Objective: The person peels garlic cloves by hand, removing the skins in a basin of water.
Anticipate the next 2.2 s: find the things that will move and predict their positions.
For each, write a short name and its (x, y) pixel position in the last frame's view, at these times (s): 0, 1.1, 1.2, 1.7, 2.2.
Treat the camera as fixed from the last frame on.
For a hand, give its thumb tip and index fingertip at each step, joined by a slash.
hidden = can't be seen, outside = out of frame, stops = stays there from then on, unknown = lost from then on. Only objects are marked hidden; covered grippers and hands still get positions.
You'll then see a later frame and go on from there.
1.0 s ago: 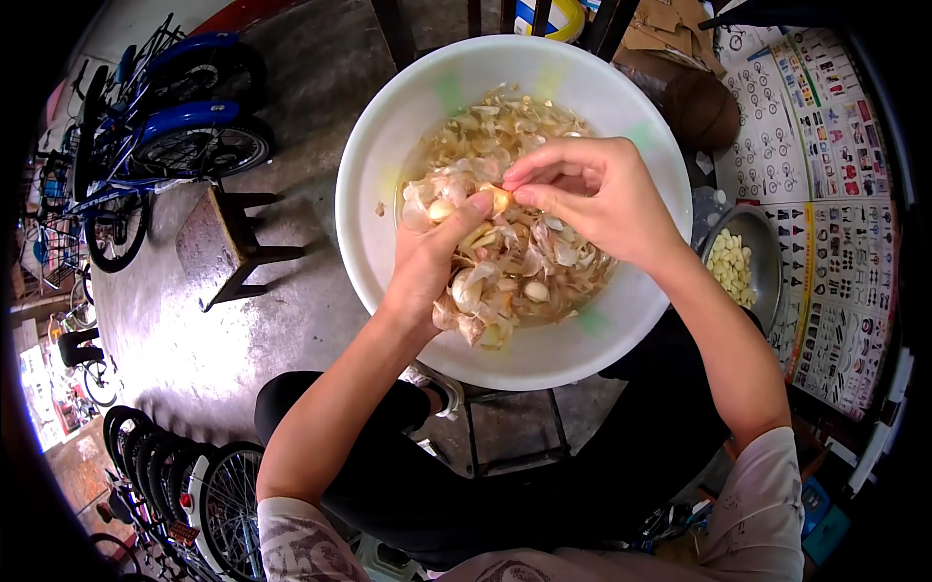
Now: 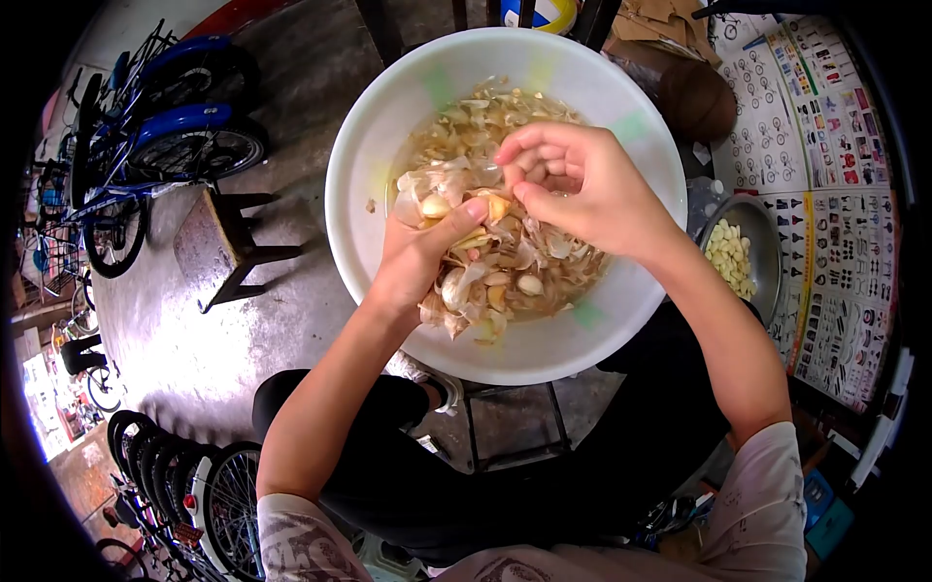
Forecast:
handful of garlic cloves with papery skins: (433, 196) (425, 195) (427, 198) (429, 191) (392, 197)
single yellowish garlic clove: (497, 208) (491, 179) (489, 178) (484, 190) (429, 178)
left hand: (485, 201)/(477, 172) (462, 186)/(471, 175) (467, 188)/(474, 182) (491, 197)/(485, 182) (418, 174)/(429, 174)
right hand: (516, 193)/(498, 167) (517, 188)/(514, 180) (519, 180)/(513, 173) (517, 197)/(512, 190) (537, 216)/(532, 210)

